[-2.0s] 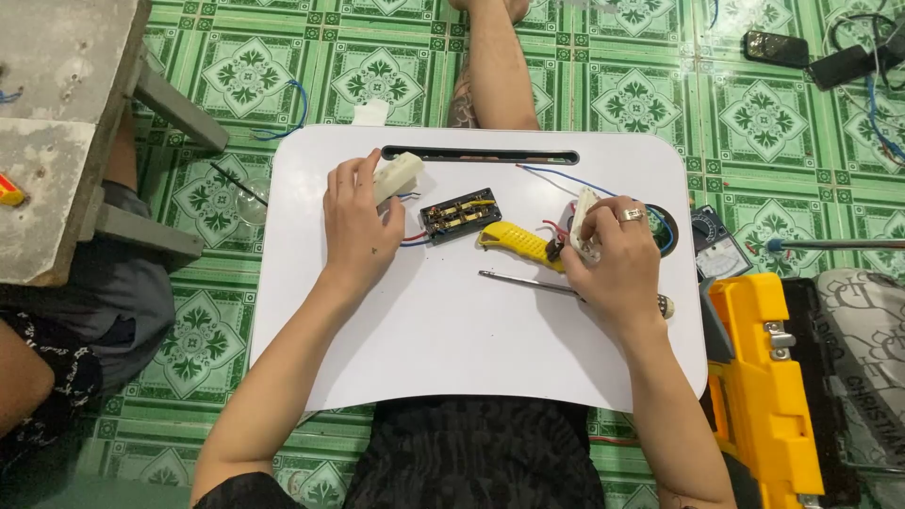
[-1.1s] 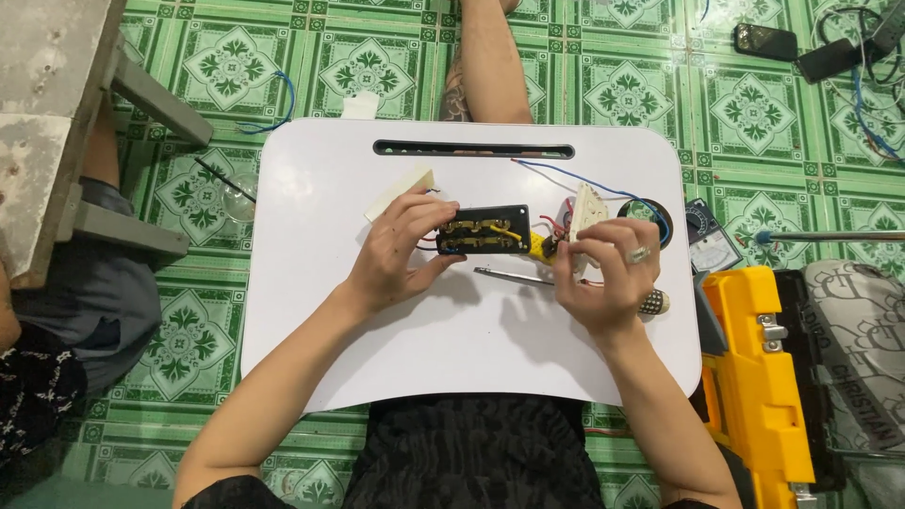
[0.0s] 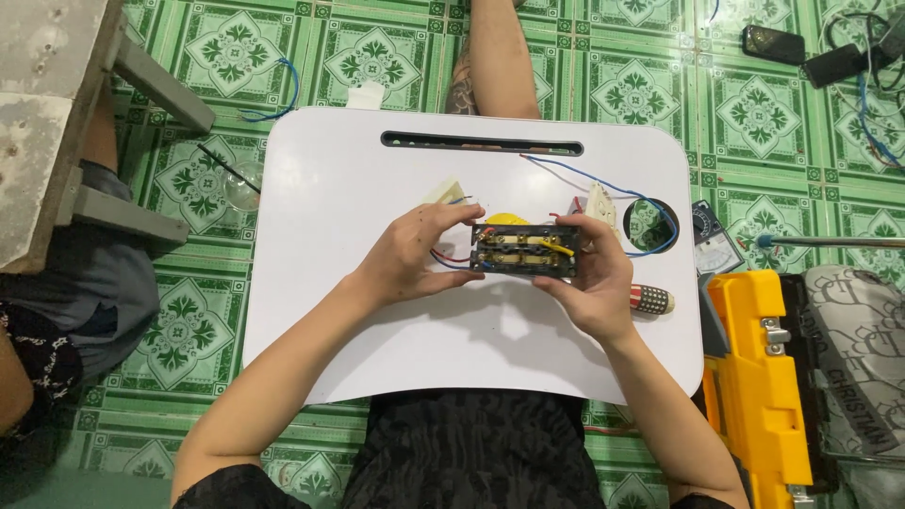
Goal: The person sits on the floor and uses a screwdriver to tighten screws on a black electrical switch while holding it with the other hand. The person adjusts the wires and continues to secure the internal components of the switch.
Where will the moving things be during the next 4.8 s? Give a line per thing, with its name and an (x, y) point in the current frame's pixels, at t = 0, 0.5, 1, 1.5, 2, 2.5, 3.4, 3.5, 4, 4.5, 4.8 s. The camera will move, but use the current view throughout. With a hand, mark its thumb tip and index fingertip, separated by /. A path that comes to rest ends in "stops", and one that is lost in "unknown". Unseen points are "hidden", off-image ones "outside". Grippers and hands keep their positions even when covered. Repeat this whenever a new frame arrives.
black electrical switch with red and blue wires: (523, 250) (562, 230) (505, 252) (438, 219) (433, 217) (416, 225) (450, 275) (455, 278) (398, 230) (363, 203) (360, 204)
screwdriver with stars-and-stripes handle: (636, 297) (636, 297) (636, 297) (636, 297) (591, 290) (587, 303) (533, 273) (536, 274) (466, 201) (420, 202) (415, 200)
metal screwdriver shaft: (532, 276) (532, 276) (532, 276) (532, 276) (532, 276) (622, 199) (685, 206) (686, 205) (616, 171) (535, 227) (531, 231)
left hand: (483, 272)/(479, 210) (468, 259)/(476, 244) (487, 272)/(491, 234) (420, 195)/(442, 185) (419, 204)/(437, 210) (420, 216)/(418, 181) (500, 289)/(497, 251) (504, 292)/(501, 253) (429, 210)/(416, 182) (369, 162)/(369, 149) (366, 161)/(365, 150)
right hand: (534, 279)/(565, 218) (586, 257)/(601, 195) (509, 290)/(553, 243) (581, 259)/(592, 264) (589, 301)/(599, 278) (596, 263)/(573, 262) (609, 237)/(589, 227) (613, 238)/(594, 226) (636, 205)/(629, 188) (568, 240)/(562, 229) (567, 244)/(562, 233)

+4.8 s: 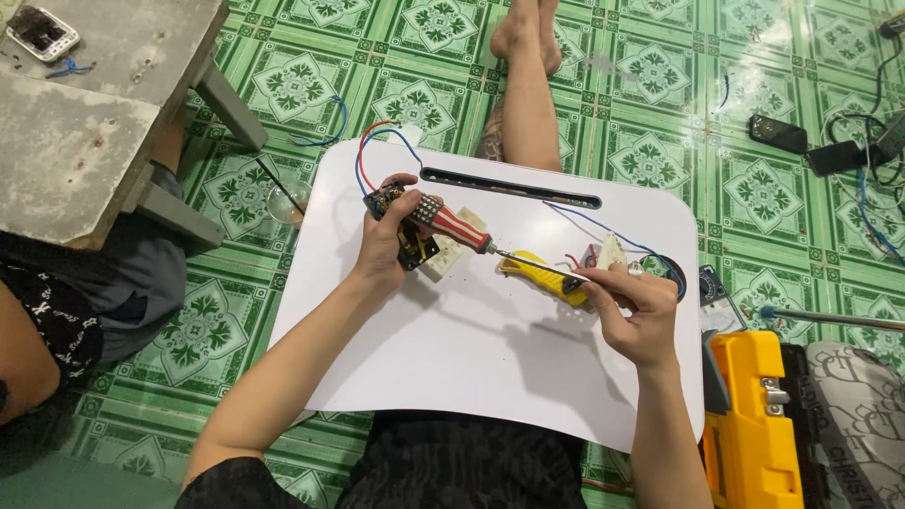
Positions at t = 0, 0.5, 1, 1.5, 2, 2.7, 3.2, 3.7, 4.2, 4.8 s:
black electrical switch with red and blue wires: (402, 228) (407, 230) (407, 233) (421, 240) (422, 243) (423, 247) (422, 244) (425, 249) (408, 235) (444, 259)
screwdriver with stars-and-stripes handle: (455, 228) (465, 227) (466, 227) (489, 233) (490, 237) (489, 240) (490, 251) (487, 254) (477, 249) (645, 323)
metal screwdriver shaft: (553, 269) (559, 265) (552, 262) (561, 254) (558, 257) (555, 259) (540, 277) (534, 281) (522, 277) (591, 334)
left hand: (414, 191)/(412, 181) (421, 197)/(418, 188) (422, 197)/(419, 189) (453, 220)/(440, 199) (451, 223)/(440, 203) (454, 222)/(439, 207) (452, 222)/(434, 209) (451, 225)/(429, 220) (435, 209)/(412, 206) (486, 271)/(464, 240)
right hand: (585, 285)/(581, 273) (586, 279)/(581, 269) (580, 268)/(572, 260) (594, 260)/(582, 250) (592, 266)/(581, 256) (587, 266)/(577, 257) (552, 280)/(545, 271) (547, 285)/(542, 281) (531, 284)/(522, 277) (604, 337)/(600, 334)

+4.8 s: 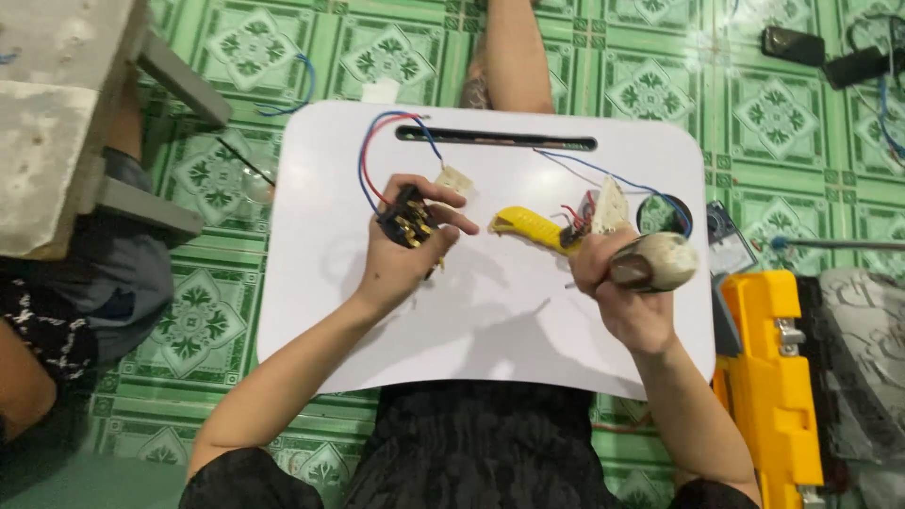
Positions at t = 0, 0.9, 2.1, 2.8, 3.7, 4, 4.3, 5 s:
black electrical switch with red and blue wires: (410, 223) (442, 239) (411, 222) (403, 231) (415, 262) (415, 262) (410, 261) (421, 245)
screwdriver with stars-and-stripes handle: (636, 264) (693, 275) (763, 242) (682, 227) (660, 222) (659, 222) (663, 228) (655, 251)
metal screwdriver shaft: (580, 283) (572, 260) (550, 210) (529, 223) (532, 227) (532, 228) (534, 232) (529, 242)
left hand: (458, 230)/(430, 198) (490, 248)/(469, 218) (462, 218)/(433, 203) (461, 221)/(428, 211) (453, 237)/(445, 244) (457, 237)/(447, 241) (462, 241)/(451, 241) (470, 239)/(455, 232)
right hand: (593, 284)/(589, 281) (607, 254)/(635, 291) (796, 207)/(717, 224) (681, 201)/(622, 216) (684, 193)/(612, 218) (663, 191)/(605, 216) (654, 199)/(609, 223) (629, 226)/(591, 241)

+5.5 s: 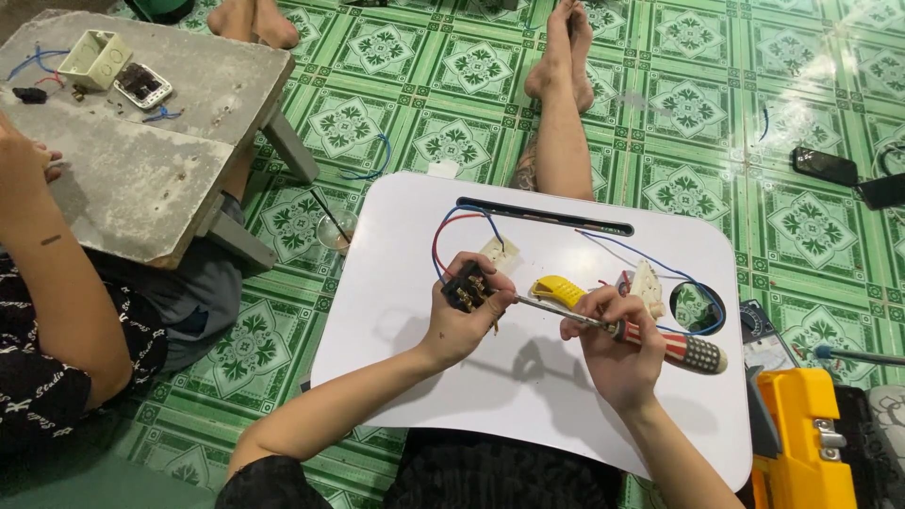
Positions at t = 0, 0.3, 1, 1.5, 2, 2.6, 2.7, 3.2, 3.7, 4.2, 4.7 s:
black electrical switch with red and blue wires: (470, 290) (469, 304) (473, 273) (481, 279) (475, 276) (461, 269) (461, 266) (467, 275) (463, 286) (464, 288) (469, 290)
screwdriver with stars-and-stripes handle: (660, 344) (629, 321) (697, 354) (668, 368) (656, 337) (641, 307) (632, 307) (629, 315) (631, 327) (637, 323) (644, 312)
metal screwdriver shaft: (560, 312) (552, 309) (574, 299) (553, 306) (549, 294) (539, 279) (536, 279) (538, 287) (538, 298) (540, 295) (542, 291)
left hand: (513, 292)/(492, 275) (521, 302)/(500, 291) (522, 296)/(504, 253) (522, 289)/(511, 265) (515, 280)/(501, 243) (506, 266)/(486, 258) (506, 266)/(484, 258) (510, 277)/(491, 264) (512, 288)/(489, 275) stops
right hand: (642, 324)/(610, 326) (624, 294)/(588, 301) (676, 328)/(614, 318) (639, 348)/(584, 326) (608, 324)/(628, 315) (658, 318)/(651, 296) (642, 331)/(639, 298) (610, 333)/(618, 298) (643, 328)/(633, 318) (671, 307)/(654, 281) (675, 316)/(690, 256)

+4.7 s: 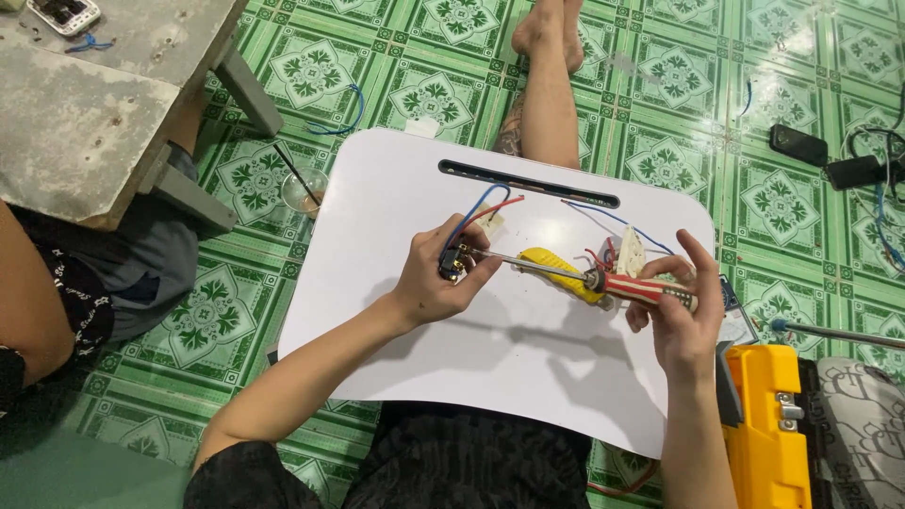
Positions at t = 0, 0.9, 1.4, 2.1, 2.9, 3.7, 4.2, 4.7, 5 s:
right hand: (663, 293)/(683, 232) (676, 281)/(672, 247) (664, 305)/(690, 234) (674, 298)/(682, 240) (680, 296)/(678, 235) (692, 278)/(655, 250) (658, 293)/(680, 236) (685, 274)/(654, 246) (670, 277)/(658, 240)

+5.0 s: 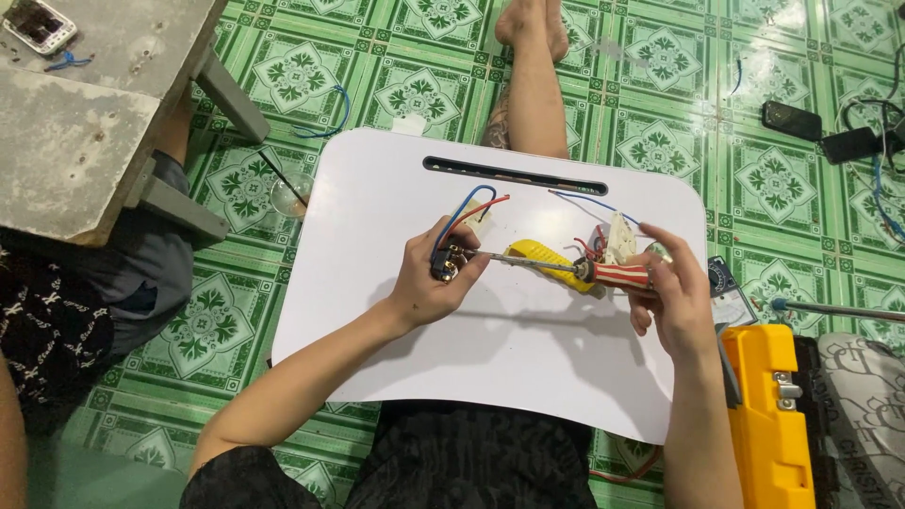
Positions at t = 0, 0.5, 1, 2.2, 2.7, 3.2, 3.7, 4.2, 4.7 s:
black electrical switch with red and blue wires: (447, 263) (449, 263) (461, 266) (472, 279) (482, 282) (478, 278) (475, 289) stops
screwdriver with stars-and-stripes handle: (622, 277) (626, 275) (643, 274) (653, 279) (645, 278) (656, 280) (679, 289) (664, 283) (655, 286)
metal screwdriver shaft: (523, 262) (526, 260) (540, 267) (546, 278) (551, 278) (552, 285) (572, 306) (557, 276) (549, 278)
left hand: (487, 257)/(473, 250) (484, 256)/(476, 246) (486, 264)/(489, 251) (490, 279)/(487, 261) (503, 287)/(500, 266) (500, 281)/(484, 250) (499, 285)/(502, 247) (496, 284)/(504, 230) (496, 282)/(501, 230)
right hand: (657, 262)/(645, 226) (675, 251)/(640, 235) (674, 258)/(677, 234) (678, 256)/(692, 240) (664, 256)/(685, 242) (681, 253)/(682, 260) (721, 259)/(709, 268) (705, 267)/(685, 273) (696, 269)/(676, 275)

